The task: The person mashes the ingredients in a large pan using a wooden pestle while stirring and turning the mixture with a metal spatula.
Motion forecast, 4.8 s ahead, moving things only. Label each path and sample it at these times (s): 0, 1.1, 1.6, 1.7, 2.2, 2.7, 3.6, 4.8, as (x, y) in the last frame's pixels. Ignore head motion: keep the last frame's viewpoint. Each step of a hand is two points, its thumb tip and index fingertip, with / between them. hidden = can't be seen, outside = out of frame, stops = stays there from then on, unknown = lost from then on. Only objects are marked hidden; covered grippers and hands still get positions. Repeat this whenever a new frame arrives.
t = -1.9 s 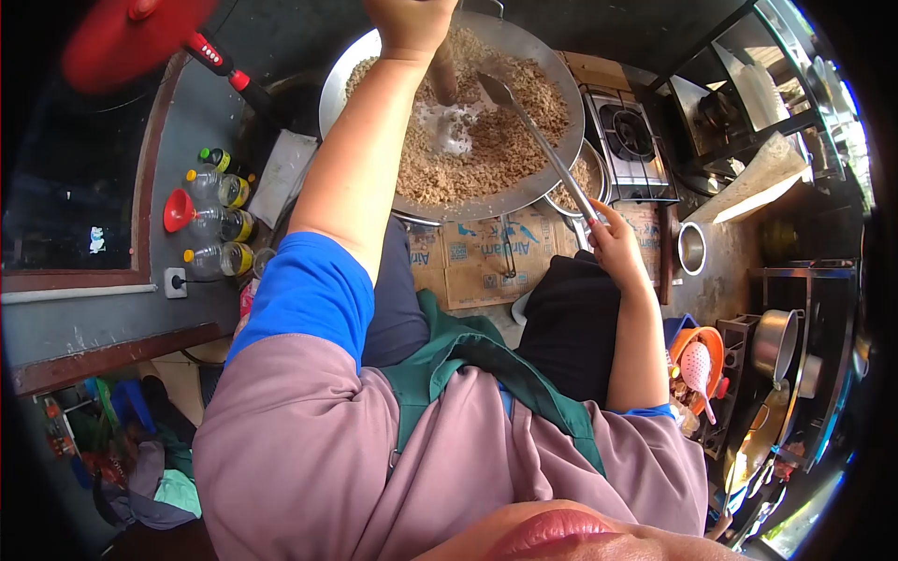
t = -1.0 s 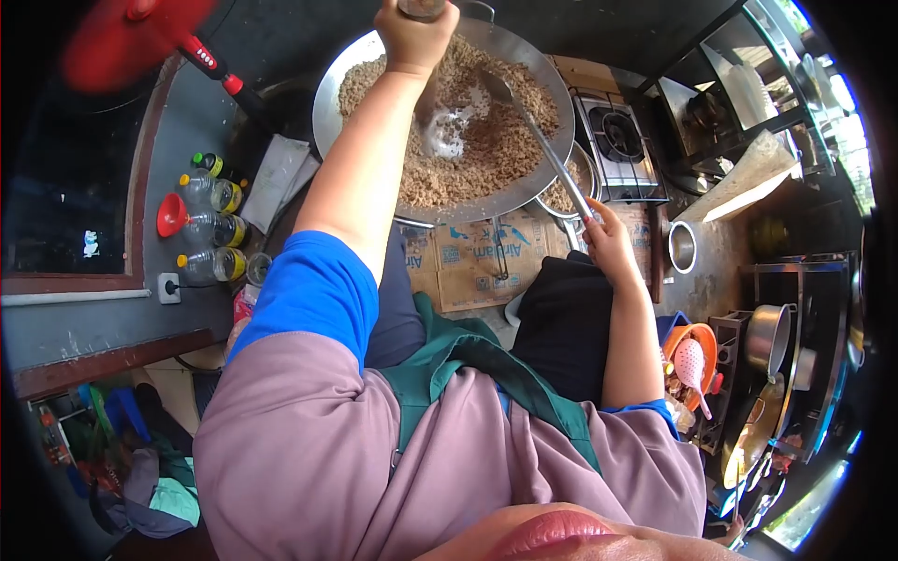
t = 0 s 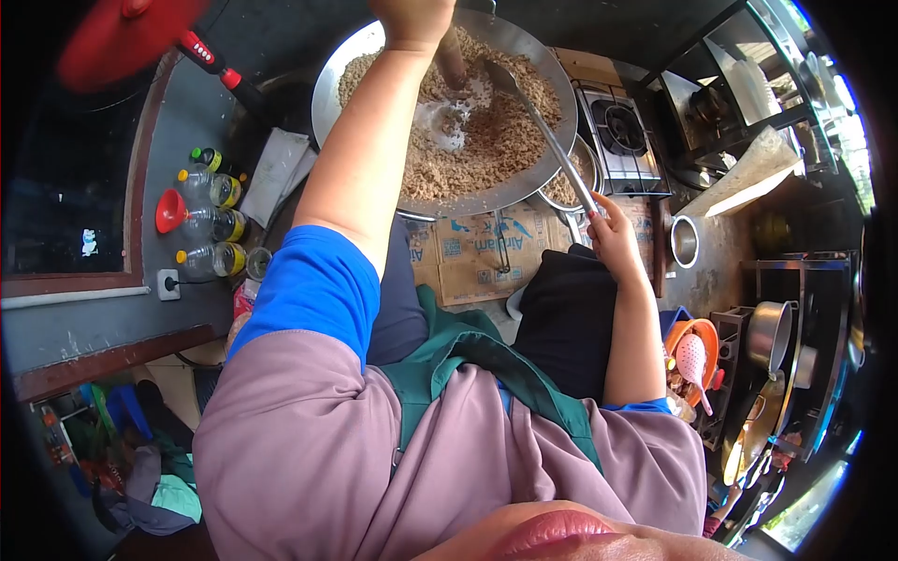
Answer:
wooden pestle: (445, 42) (447, 51) (435, 66) (433, 68) (411, 58) (424, 73) (452, 77) (440, 86)

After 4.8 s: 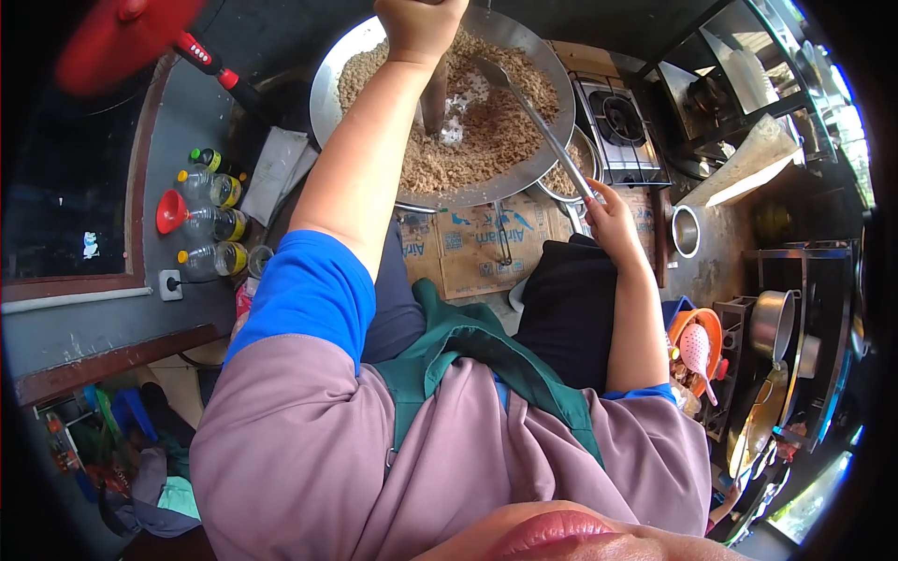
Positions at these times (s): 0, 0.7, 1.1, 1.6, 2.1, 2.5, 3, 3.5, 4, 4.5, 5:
wooden pestle: (436, 77) (426, 77) (437, 68) (459, 48) (460, 62) (461, 64) (438, 67) (314, 79) (216, 190) (244, 302) (286, 327)
long metal spatula: (537, 121) (538, 122) (539, 122) (543, 119) (541, 118) (543, 116) (547, 122) (495, 129) (493, 179) (470, 149) (464, 158)
left hand: outside outside outside outside outside outside outside (290, 10)/(255, 11) (190, 168)/(168, 174) (272, 307)/(239, 307) (320, 341)/(276, 337)
right hand: (586, 197)/(585, 181) (587, 198)/(585, 181) (585, 199)/(585, 182) (590, 199)/(589, 182) (590, 199)/(588, 182) (590, 198)/(589, 182) (592, 204)/(591, 187) (532, 177)/(521, 151) (553, 246)/(544, 213) (502, 207)/(494, 164) (486, 214)/(470, 194)

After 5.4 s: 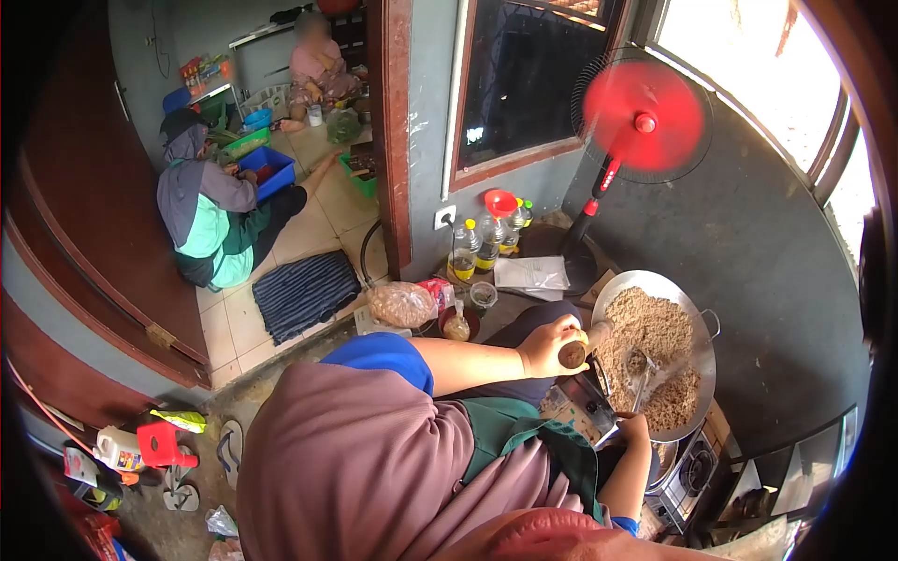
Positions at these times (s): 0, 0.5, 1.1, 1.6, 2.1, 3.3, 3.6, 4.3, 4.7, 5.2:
wooden pestle: (589, 341) (591, 340) (594, 343) (596, 348) (598, 350) (602, 352) (602, 355) (620, 349) (627, 345) (657, 312)
long metal spatula: (640, 388) (642, 386) (641, 386) (639, 387) (638, 391) (641, 387) (644, 390) (643, 375) (664, 351) (698, 384)
left hand: (584, 367)/(584, 341) (584, 369)/(586, 342) (585, 376)/(589, 351) (584, 394)/(594, 372) (584, 397)/(597, 375) (580, 399)/(596, 382) (572, 402)/(594, 382) (598, 385)/(609, 365) (605, 383)/(615, 361) (665, 312)/(662, 298)
right hand: (616, 425)/(615, 414) (618, 426)/(615, 417) (615, 426)/(614, 416) (615, 427)/(614, 418) (614, 429)/(614, 419) (614, 435)/(623, 416) (624, 422)/(630, 410) (644, 397)/(636, 398) (661, 379)/(659, 377) (696, 416)/(689, 412)

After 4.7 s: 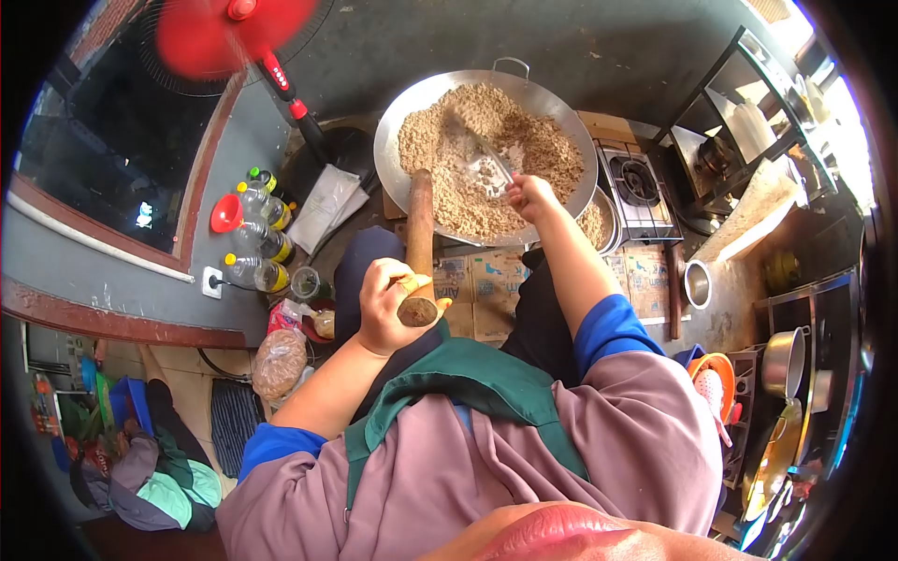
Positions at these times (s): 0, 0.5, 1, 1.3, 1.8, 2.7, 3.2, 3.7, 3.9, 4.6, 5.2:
wooden pestle: (420, 241) (405, 181) (478, 97) (497, 85) (496, 102) (479, 92) (470, 109) (468, 96) (462, 105) (467, 107) (473, 87)
long metal spatula: (487, 151) (555, 150) (603, 152) (611, 152) (614, 158) (618, 165) stops
left hand: (443, 298)/(423, 280) (414, 168)/(392, 160) (484, 47)/(462, 38) (506, 32)/(492, 27) (508, 39)/(495, 33) (486, 24)/(470, 17) (479, 45)/(465, 36) (474, 36)/(457, 24) (469, 43)/(454, 35) (476, 41)/(464, 38) (471, 41)/(457, 33)
right hand: (513, 176)/(510, 176) (587, 181)/(576, 184) (623, 194)/(619, 201) (633, 199)/(630, 206) (636, 202)/(632, 209) stops

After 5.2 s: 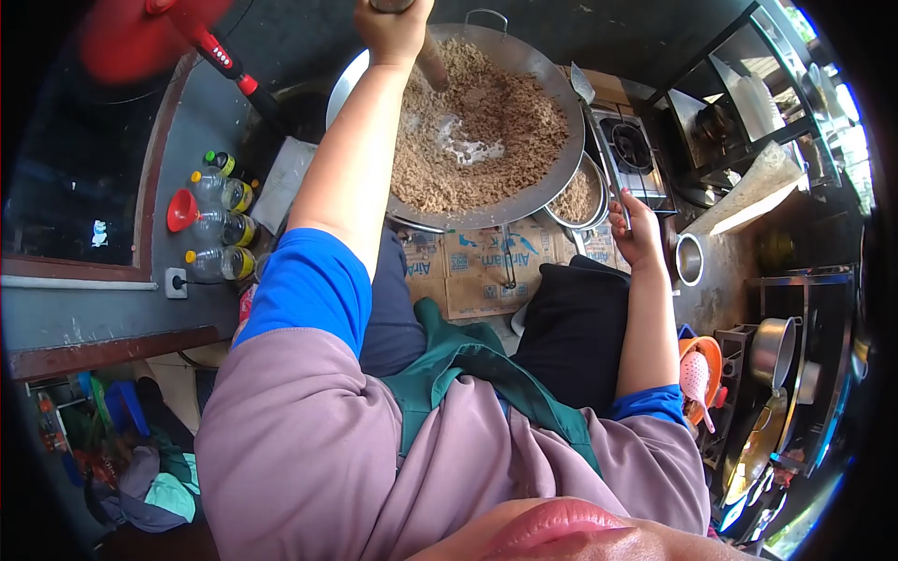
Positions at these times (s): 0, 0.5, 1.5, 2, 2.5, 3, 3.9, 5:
wooden pestle: (424, 49) (434, 66) (429, 70) (431, 60) (431, 69) (437, 63) (463, 66) (456, 96)
long metal spatula: (602, 142) (609, 146) (613, 151) (615, 150) (609, 149) (601, 149) (591, 144) (588, 162)
left hand: outside (437, 9)/outside (443, 12)/(434, 1) (443, 2)/outside (444, 8)/outside (450, 3)/outside (474, 7)/outside outside

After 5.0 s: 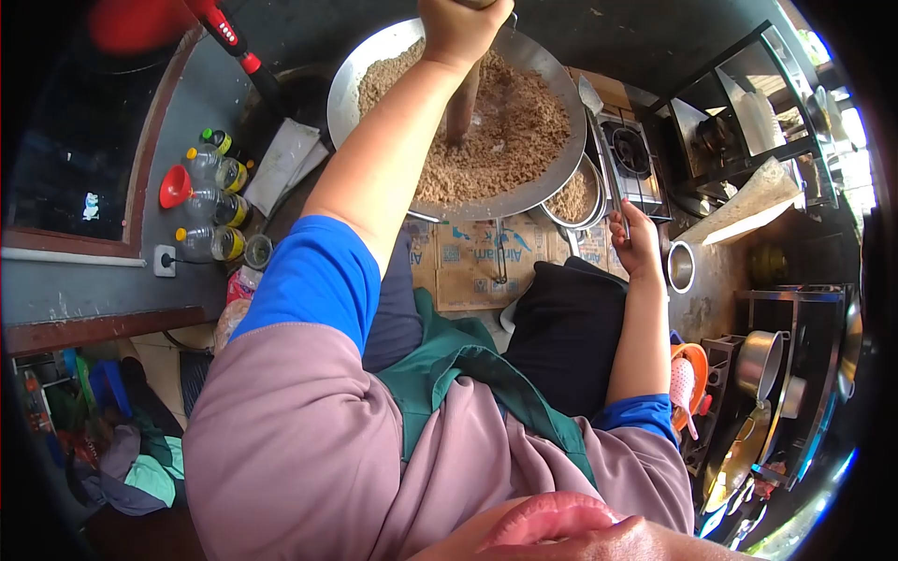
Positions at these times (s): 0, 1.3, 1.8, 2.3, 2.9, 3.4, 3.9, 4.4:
wooden pestle: (464, 84) (423, 299) (423, 299) (423, 299) (423, 299) (461, 263) (393, 236) (313, 226)
long metal spatula: (606, 151) (492, 491) (433, 380) (426, 402) (426, 402) (492, 298) (493, 204) (423, 214)
left hand: outside (492, 552)/(504, 527) unknown
right hand: (624, 201)/(618, 202) (536, 213)/(542, 188) (526, 217)/(532, 193) (523, 237)/(525, 199) (574, 218)/(582, 215) (518, 268)/(544, 239) (552, 210)/(554, 215) (525, 220)/(526, 212)

